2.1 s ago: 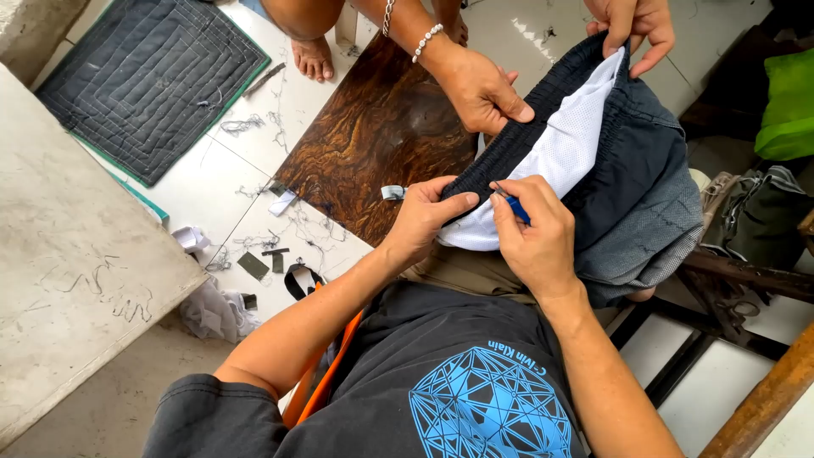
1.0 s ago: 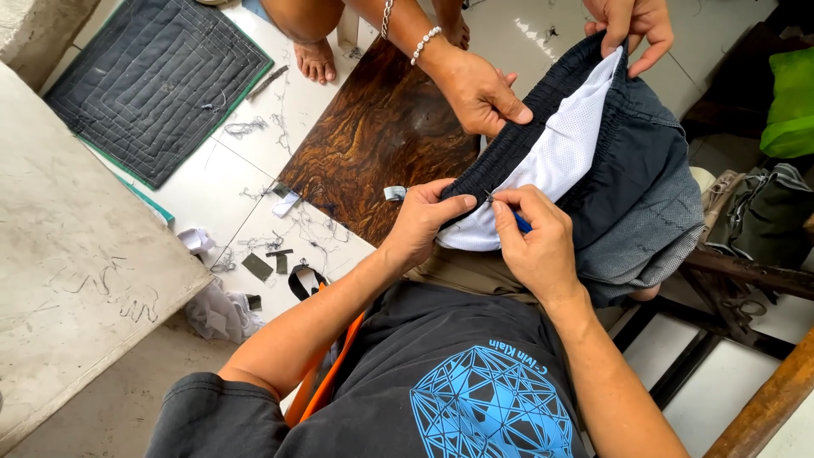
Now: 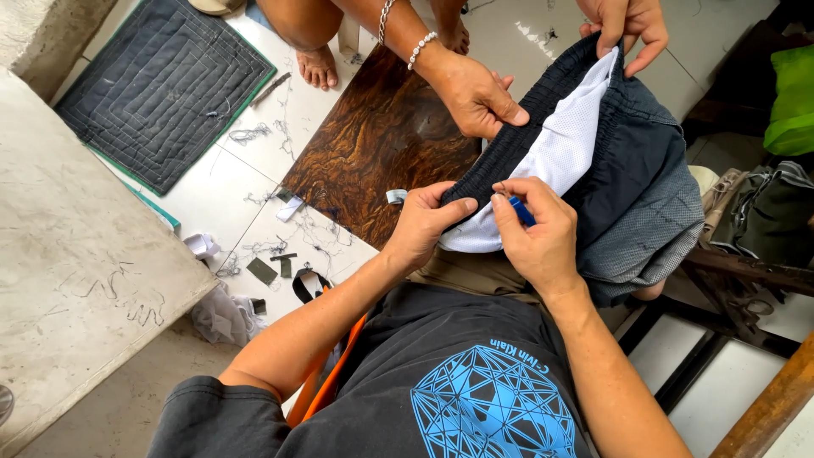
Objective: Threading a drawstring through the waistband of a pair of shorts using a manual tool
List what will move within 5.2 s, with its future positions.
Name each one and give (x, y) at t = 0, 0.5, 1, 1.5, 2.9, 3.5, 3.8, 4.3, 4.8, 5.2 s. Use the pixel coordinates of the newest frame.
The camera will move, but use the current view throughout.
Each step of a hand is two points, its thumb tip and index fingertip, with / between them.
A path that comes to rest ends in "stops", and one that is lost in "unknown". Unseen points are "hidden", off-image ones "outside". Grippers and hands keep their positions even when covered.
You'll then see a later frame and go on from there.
blue seam ripper: (518, 207) (505, 209) (530, 215) (521, 220) (523, 221) (520, 222) (522, 223) (520, 221) (518, 218) (508, 218)
right hand: (498, 193)/(498, 188) (497, 194)/(496, 199) (511, 197)/(508, 191) (496, 201)/(491, 201) (494, 201)/(488, 200) (496, 204)/(490, 201) (495, 202)/(490, 204) (560, 172)/(546, 189) (497, 202)/(493, 193) (487, 200)/(489, 203)

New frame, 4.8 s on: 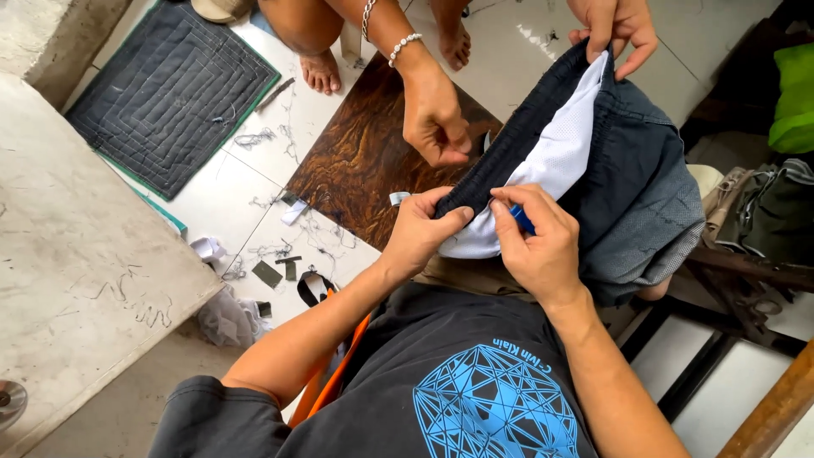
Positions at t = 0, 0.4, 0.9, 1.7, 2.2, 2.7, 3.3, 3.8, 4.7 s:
dark shorts with white mesh lining: (594, 176) (588, 176) (590, 175) (590, 177) (590, 178) (587, 174) (564, 170) (579, 176) (578, 183)
blue seam ripper: (518, 215) (507, 215) (508, 219) (516, 228) (514, 228) (512, 228) (518, 230) (523, 232) (504, 223)
left hand: (467, 212)/(469, 205) (467, 212)/(471, 210) (470, 213)/(470, 215) (469, 214)/(472, 205) (465, 214)/(469, 203) (465, 214)/(467, 205) (461, 226)/(469, 218) (466, 221)/(467, 216) (468, 221)/(472, 221)
right hand: (496, 199)/(493, 191) (487, 198)/(489, 200) (494, 202)/(492, 205) (492, 212)/(488, 212) (489, 207)/(483, 206) (484, 208)/(480, 213) (693, 219)/(650, 241) (497, 209)/(498, 195) (473, 208)/(474, 193)

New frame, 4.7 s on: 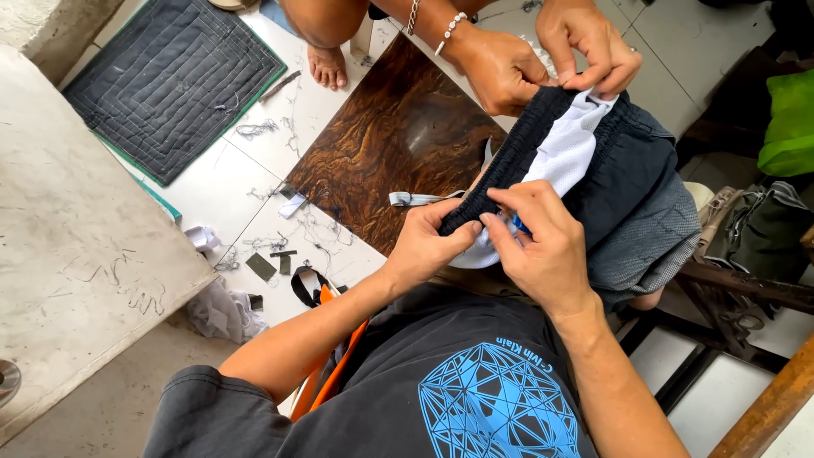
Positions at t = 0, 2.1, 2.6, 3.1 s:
dark shorts with white mesh lining: (591, 191) (580, 196) (578, 200) (582, 206)
left hand: (479, 223)/(484, 223) (452, 227)/(455, 226) (448, 218)/(452, 216) (526, 144)/(518, 145)

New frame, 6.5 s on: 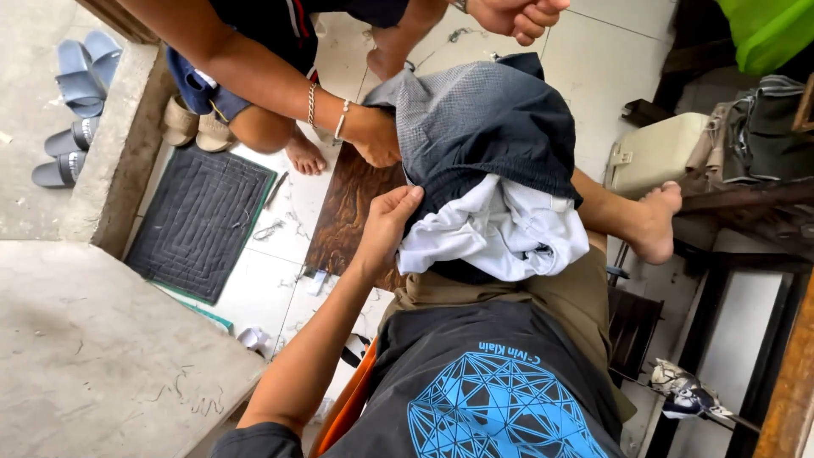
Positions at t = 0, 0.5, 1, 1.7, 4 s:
dark shorts with white mesh lining: (483, 165) (506, 164) (540, 61) (505, 62) (486, 155)
blue seam ripper: hidden hidden (499, 151) (468, 199) hidden
left hand: (418, 192)/(426, 204) (505, 168)/(507, 161) outside outside/(390, 23) (424, 205)/(428, 186)

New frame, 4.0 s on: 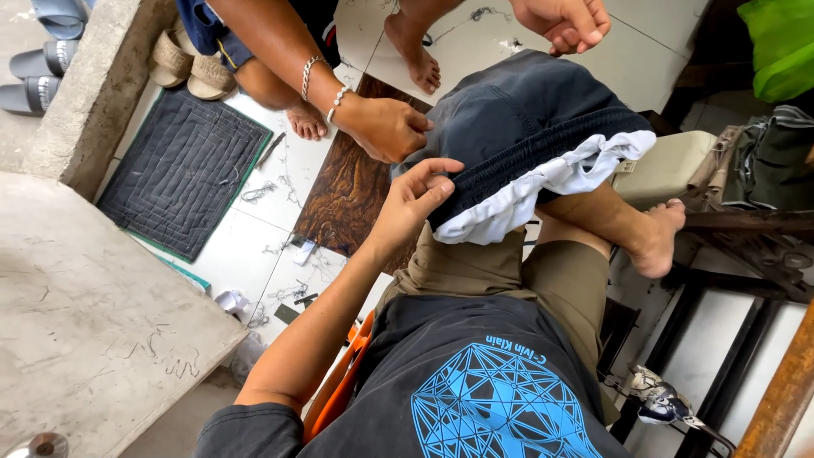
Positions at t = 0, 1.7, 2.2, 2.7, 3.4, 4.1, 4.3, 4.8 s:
dark shorts with white mesh lining: (521, 142) (536, 141) (544, 147) (527, 152) (520, 158) (519, 165) stops
blue seam ripper: hidden hidden (574, 191) (563, 221) (633, 243) (536, 251) (536, 256) (537, 247)
left hand: (448, 187)/(454, 167) (520, 163)/(510, 154) (517, 174)/(518, 177) (492, 200)/(494, 204) (489, 200)/(488, 211) (500, 235)/(504, 227) (496, 230)/(494, 230) (494, 215)/(495, 217)
right hand: (737, 213)/(736, 221) outside (538, 186)/(544, 185) (549, 201)/(541, 215) (602, 218)/(593, 229) (506, 236)/(511, 256) (508, 237)/(513, 258) (506, 231)/(510, 248)

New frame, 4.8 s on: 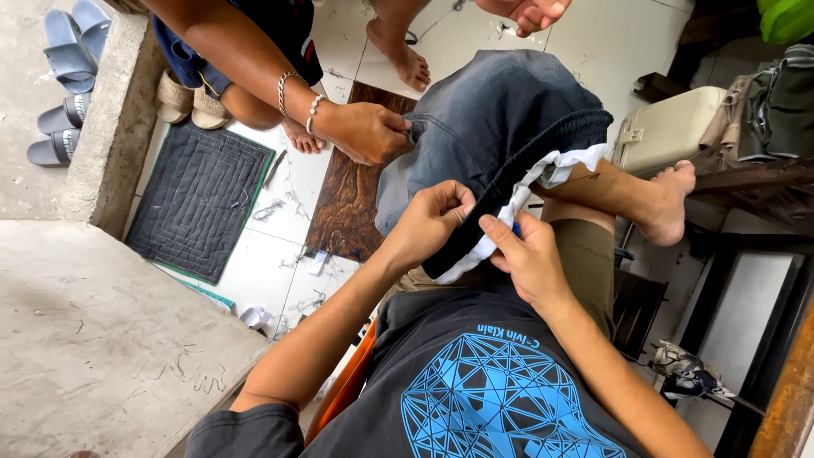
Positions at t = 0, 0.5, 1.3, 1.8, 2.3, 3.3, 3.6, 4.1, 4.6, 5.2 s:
dark shorts with white mesh lining: (490, 150) (490, 148) (487, 154) (493, 160) (474, 161) (547, 77) (468, 127) (472, 136) stops
blue seam ripper: (516, 228) (516, 220) (533, 227) (544, 231) (595, 140) (554, 117) (539, 109) (503, 177) (476, 229) (468, 225)
left hand: (471, 201)/(473, 203) (471, 197)/(472, 208) (488, 202)/(468, 232) (458, 209)/(451, 207) outside (488, 169)/(451, 190) (432, 209)/(429, 218) (447, 222)/(449, 207) (439, 219)/(442, 212) (436, 209)/(441, 209)
right hand: (485, 216)/(492, 233) (485, 208)/(492, 227) (495, 214)/(497, 239) (517, 214)/(523, 231) (599, 117)/(582, 102) outside (503, 100)/(499, 96) (467, 197)/(459, 195) (448, 215)/(441, 207) (443, 212)/(435, 204)

